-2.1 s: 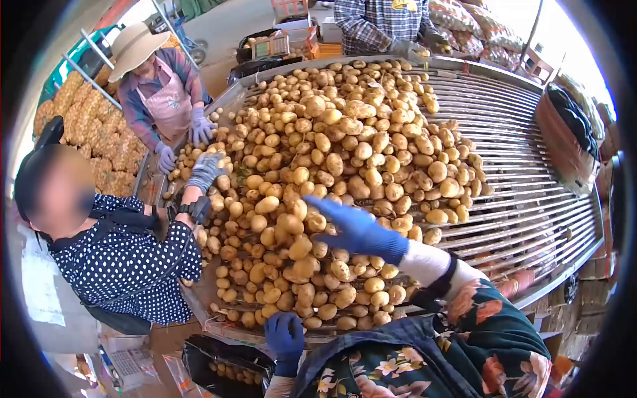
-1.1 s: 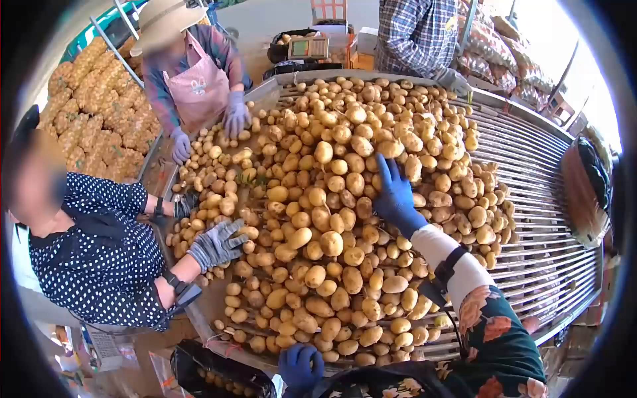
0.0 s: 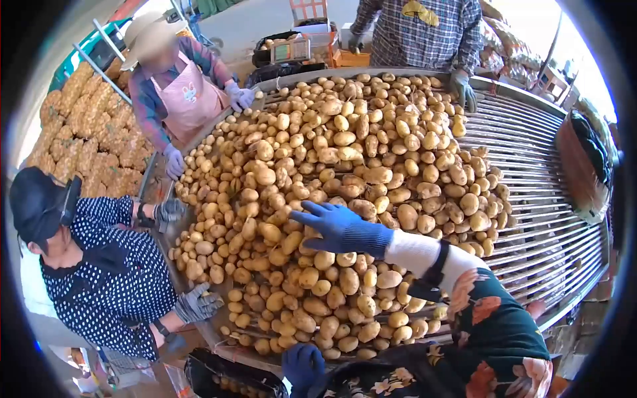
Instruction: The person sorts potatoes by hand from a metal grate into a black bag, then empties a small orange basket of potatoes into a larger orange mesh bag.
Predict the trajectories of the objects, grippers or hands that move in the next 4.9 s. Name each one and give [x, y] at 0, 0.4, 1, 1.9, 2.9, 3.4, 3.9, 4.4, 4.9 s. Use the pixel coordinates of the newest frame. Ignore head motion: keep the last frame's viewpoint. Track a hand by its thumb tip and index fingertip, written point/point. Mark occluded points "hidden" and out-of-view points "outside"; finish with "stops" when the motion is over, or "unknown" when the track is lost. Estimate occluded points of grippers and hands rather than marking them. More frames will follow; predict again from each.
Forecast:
long mottled potato: hidden hidden [360, 311] [321, 366] [326, 368] [324, 371] [331, 361] [333, 355] [329, 362]
round smooth potato: hidden hidden hidden [421, 230] [336, 341] [326, 339] [330, 328] [338, 323] [330, 327]
round speckled potato: hidden hidden hidden hidden hidden [426, 243] [353, 353] [354, 347] [349, 352]
round tan potato: hidden hidden hidden hidden hidden hidden hidden [403, 296] [361, 326]
left hand: [317, 351]/[314, 350] [314, 351]/[311, 350] [317, 355]/[314, 347] [299, 354]/[319, 357] [308, 344]/[342, 329] [307, 347]/[335, 330] [313, 333]/[347, 319] [324, 321]/[351, 311] [312, 328]/[346, 315]
right hand: [309, 243]/[295, 213] [372, 187]/[363, 172] [363, 322]/[355, 300] [421, 262]/[425, 248] [429, 221]/[432, 200] [421, 254]/[428, 222] [432, 242]/[436, 222] [398, 308]/[397, 282] [471, 234]/[467, 217]

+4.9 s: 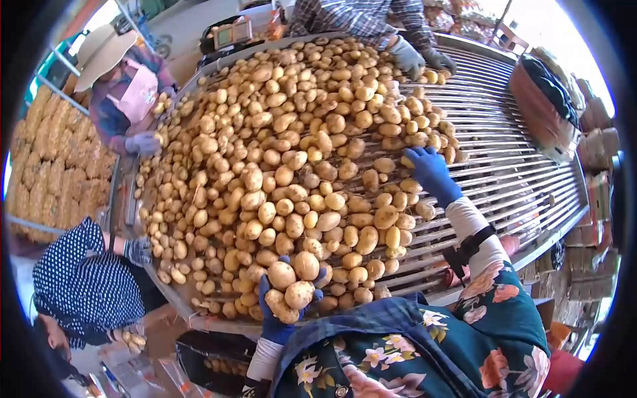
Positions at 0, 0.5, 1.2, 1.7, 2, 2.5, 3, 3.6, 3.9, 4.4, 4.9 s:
long mottled potato: [281, 307] [277, 324] [272, 369] [229, 388] outside hidden hidden hidden hidden hidden hidden
round smooth potato: [281, 275] [273, 289] [257, 338] [217, 359] [204, 397] hidden hidden hidden hidden hidden hidden
round speckled potato: [299, 295] [294, 309] [278, 353] [227, 376] [211, 397] hidden hidden hidden hidden hidden hidden
round tan potato: [306, 266] [296, 279] [262, 328] [209, 360] [194, 389] hidden hidden hidden hidden hidden hidden
oval yellow potato: [409, 159] [324, 271] [289, 333] [226, 362] [201, 385] hidden hidden hidden hidden hidden hidden
oval tan potato: hidden hidden hidden hidden hidden hidden hidden hidden hidden [251, 316] [264, 359]
left hand: [258, 273]/[288, 256] [269, 293]/[284, 276] [243, 344]/[246, 327] [201, 377]/[198, 366] outside/[191, 395] outside/[178, 392] [208, 375]/[212, 369] [235, 349]/[244, 344] [234, 347]/[244, 341] [233, 342]/[242, 330] [244, 348]/[257, 344]
right hand: [414, 168]/[406, 152] [336, 270]/[322, 253] [289, 350]/[271, 325] [273, 346]/[255, 339] [275, 330]/[254, 327] [259, 339]/[249, 333] [267, 341]/[246, 336] [298, 312]/[294, 309] [271, 309]/[261, 309] [256, 317]/[249, 304] [262, 315]/[245, 313]

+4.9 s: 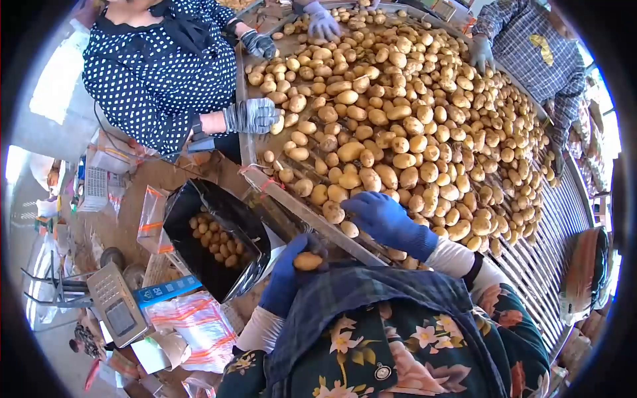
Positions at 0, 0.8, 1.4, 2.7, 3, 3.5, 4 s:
oval tan potato: [333, 212] [339, 218] [303, 240] hidden hidden hidden hidden
long golden potato: hidden hidden [349, 150] [352, 165] [317, 236] [312, 234] [311, 235]
left hand: [297, 237]/[315, 242] [295, 228]/[318, 225] [282, 229]/[305, 218] [243, 222]/[256, 212] [303, 215]/[317, 213] [294, 213]/[313, 212] [295, 212]/[309, 215]
right hand: [357, 219]/[343, 205] [343, 230]/[342, 211] [337, 200]/[330, 186] [352, 177]/[353, 154] [357, 203]/[354, 177] [380, 184]/[376, 161] [434, 180]/[425, 188]

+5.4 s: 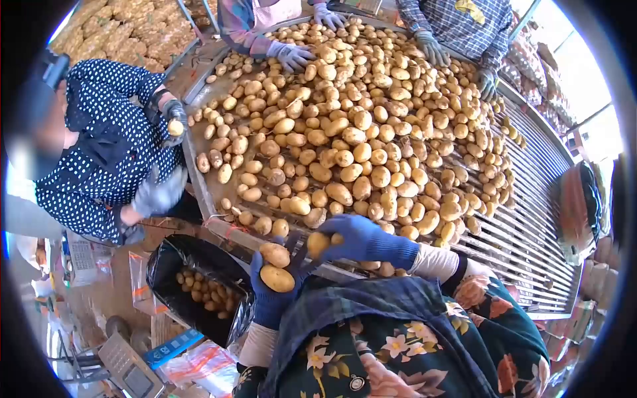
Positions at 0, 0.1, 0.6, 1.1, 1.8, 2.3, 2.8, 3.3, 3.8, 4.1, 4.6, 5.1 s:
long golden potato: [277, 279] [282, 279] [286, 282] hidden hidden hidden [310, 251] [262, 299] [245, 325] [225, 330] [217, 323] hidden
oval tan potato: [275, 255] [280, 256] [284, 255] hidden hidden hidden [310, 221] [250, 276] [230, 311] [211, 319] [208, 310] hidden
round yellow potato: [318, 245] [309, 257] [305, 268] hidden hidden hidden [334, 236] [275, 281] [248, 310] [226, 317] [220, 315] hidden
small tan potato: hidden hidden hidden hidden hidden hidden [333, 213] [266, 265] [237, 301] [216, 311] hidden hidden
brown potato: hidden hidden hidden hidden hidden [565, 219] [465, 216] [371, 254] [339, 264] [341, 266] [342, 267] [306, 271]
left hand: [256, 250]/[284, 237] [258, 250]/[285, 237] [271, 254]/[284, 257] [444, 174]/[459, 194] [442, 171]/[452, 186] [443, 172]/[451, 184] [286, 215]/[320, 200] [230, 278]/[252, 258] [218, 314]/[229, 301] [201, 323]/[212, 316] [194, 317]/[205, 311] [217, 305]/[230, 291]
right hand: [325, 254]/[323, 231] [323, 256]/[316, 232] [354, 255]/[354, 250] [361, 246]/[369, 231] [413, 228]/[396, 222] [577, 212]/[570, 209] [456, 221]/[461, 198] [368, 268]/[357, 245] [331, 263]/[325, 257] [335, 266]/[327, 261] [337, 262]/[329, 259] [298, 264]/[289, 257]

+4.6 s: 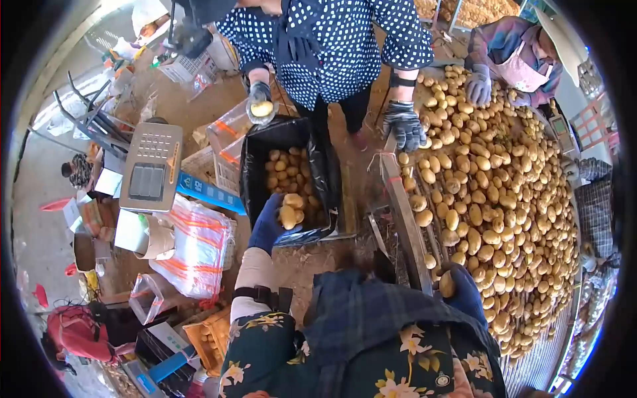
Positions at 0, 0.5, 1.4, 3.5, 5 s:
brown potato: [447, 285] [434, 262] [325, 242] hidden hidden
left hand: [275, 193]/[288, 199] [325, 209]/[341, 211] [324, 249]/[327, 222] [297, 240]/[301, 232] [446, 232]/[447, 231]
right hand: [451, 278]/[442, 270] [440, 253]/[431, 241] [407, 265]/[403, 255] [412, 273]/[411, 265] [461, 256]/[452, 235]

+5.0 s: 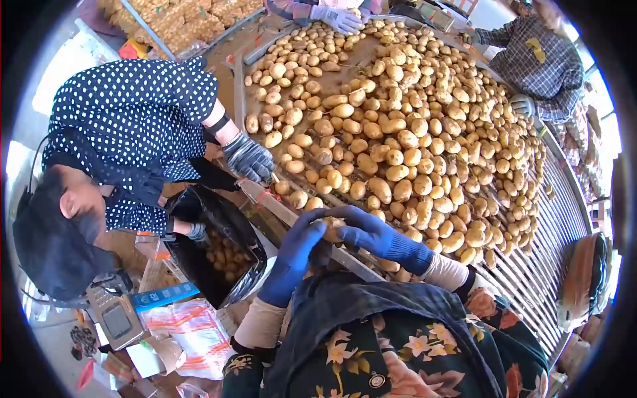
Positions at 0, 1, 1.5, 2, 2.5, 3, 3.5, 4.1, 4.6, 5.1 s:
tan potato: [331, 229] [359, 229] hidden hidden hidden hidden hidden hidden hidden hidden
large oval potato: hidden hidden hidden [370, 203] [327, 236] [312, 237] [315, 236] [337, 218] [327, 236] [315, 241]
blemished potato: hidden hidden hidden hidden hidden [413, 154] [409, 176] [386, 220] [388, 237] hidden
left hand: [314, 221]/[324, 214] [353, 221]/[355, 216] [317, 212]/[326, 203] [323, 216]/[339, 207] [318, 215]/[331, 213] [304, 214]/[318, 218] [303, 212]/[319, 214] [302, 201]/[337, 196] [318, 211]/[334, 215] [306, 217]/[321, 224]
right hand: [340, 235]/[330, 215] [354, 223]/[352, 214] [382, 200]/[383, 182] [388, 209]/[371, 195] [392, 201]/[389, 181] [415, 164]/[415, 143] [425, 173]/[409, 163] [390, 201]/[376, 201] [372, 216]/[367, 213] [390, 187]/[391, 171]

